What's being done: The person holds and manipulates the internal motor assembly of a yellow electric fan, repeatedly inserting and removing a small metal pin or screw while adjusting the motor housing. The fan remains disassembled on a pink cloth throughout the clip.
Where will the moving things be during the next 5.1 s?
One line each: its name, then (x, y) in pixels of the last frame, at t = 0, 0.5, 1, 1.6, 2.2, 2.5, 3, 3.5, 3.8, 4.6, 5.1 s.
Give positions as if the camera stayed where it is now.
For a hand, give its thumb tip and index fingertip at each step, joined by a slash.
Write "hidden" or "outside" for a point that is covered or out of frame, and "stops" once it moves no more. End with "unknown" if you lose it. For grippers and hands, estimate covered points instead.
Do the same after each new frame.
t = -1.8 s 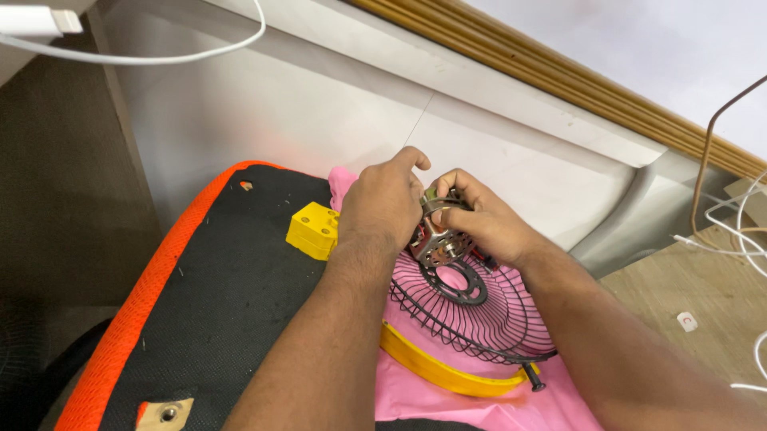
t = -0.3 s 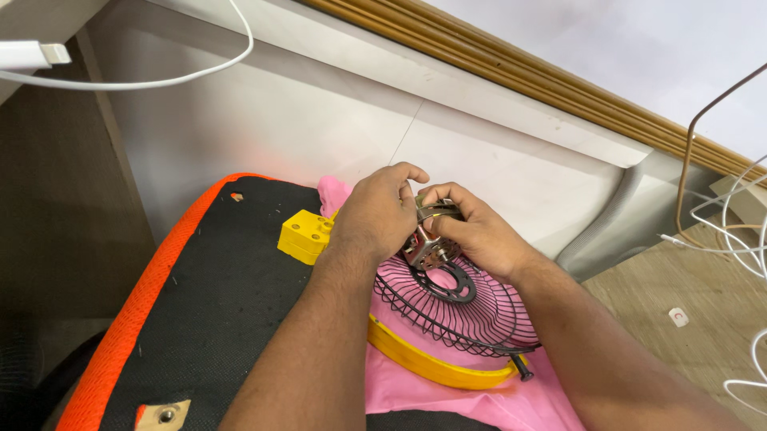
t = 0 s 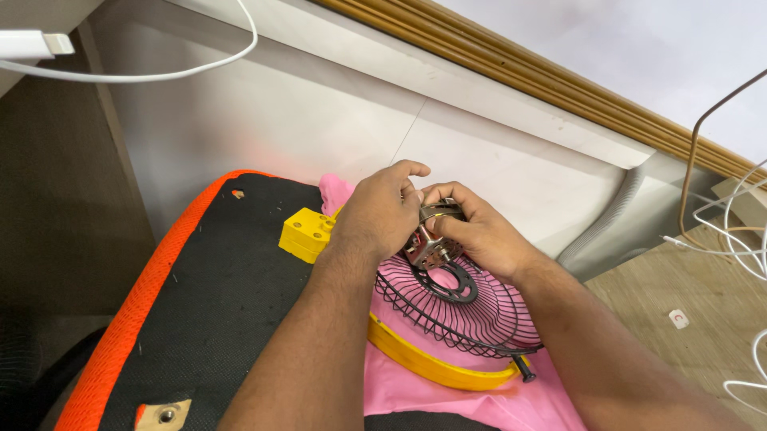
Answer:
left hand: (411, 194)/(420, 175) (417, 195)/(388, 158) (423, 195)/(412, 208) (427, 205)/(422, 205) (425, 201)/(425, 204) (427, 202)/(424, 206) (432, 200)/(420, 205) (428, 205)/(418, 203) (426, 208)/(428, 208) stops
right hand: (432, 223)/(423, 205) (431, 225)/(421, 207) (437, 222)/(431, 206) (446, 221)/(442, 204) stops

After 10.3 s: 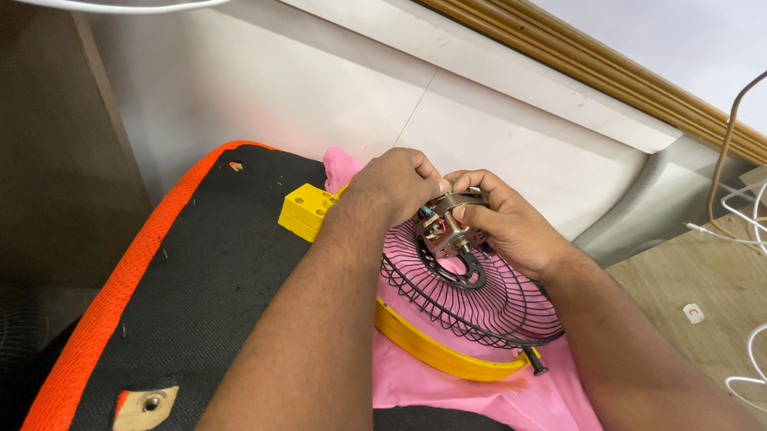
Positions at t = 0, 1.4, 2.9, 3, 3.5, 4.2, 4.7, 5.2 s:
metal fan motor: (451, 225) (451, 225) (456, 217) (456, 219) (457, 219) (461, 219) (463, 212) (462, 205)
red and black screwdriver: hidden hidden hidden hidden hidden hidden (495, 243) (487, 228)
left hand: (443, 187)/(432, 190) (444, 188)/(436, 187) (451, 205)/(438, 176) (453, 207)/(453, 184) (447, 207)/(445, 183) (452, 206)/(442, 183) (454, 201)/(438, 185) (463, 241)/(441, 186)
right hand: (457, 209)/(453, 191) (457, 208)/(451, 190) (461, 200)/(459, 183) (462, 200)/(459, 183) (463, 202)/(459, 183) (475, 200)/(463, 181) (498, 185)/(491, 181) (476, 244)/(471, 224)

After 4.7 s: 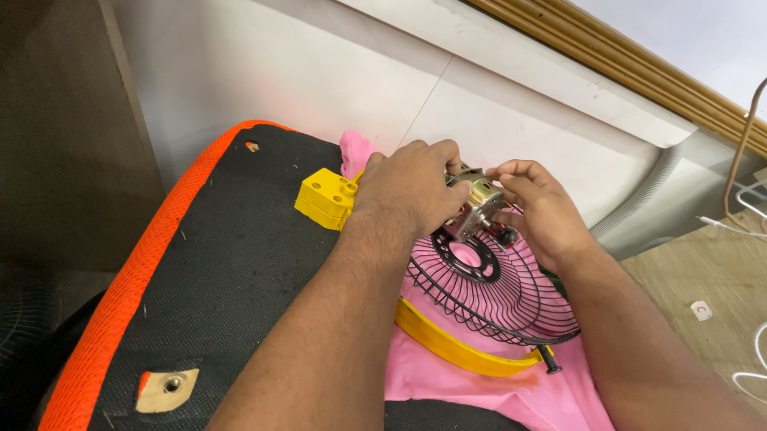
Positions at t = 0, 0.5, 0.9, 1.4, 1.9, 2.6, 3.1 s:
metal fan motor: (473, 204) (473, 196) (486, 190) (457, 170) (440, 166) stops
red and black screwdriver: (505, 235) (495, 220) (511, 217) (510, 204) (533, 217) (507, 240) (509, 238)
left hand: (465, 192)/(448, 176) (473, 232)/(451, 177) (494, 224)/(451, 165) (450, 191)/(439, 144) (449, 196)/(433, 146) stops
right hand: (508, 177)/(500, 173) (482, 237)/(478, 217) (505, 198)/(495, 214) (526, 196)/(512, 208) (560, 213)/(513, 215) (507, 219)/(488, 245) (512, 215)/(491, 243)

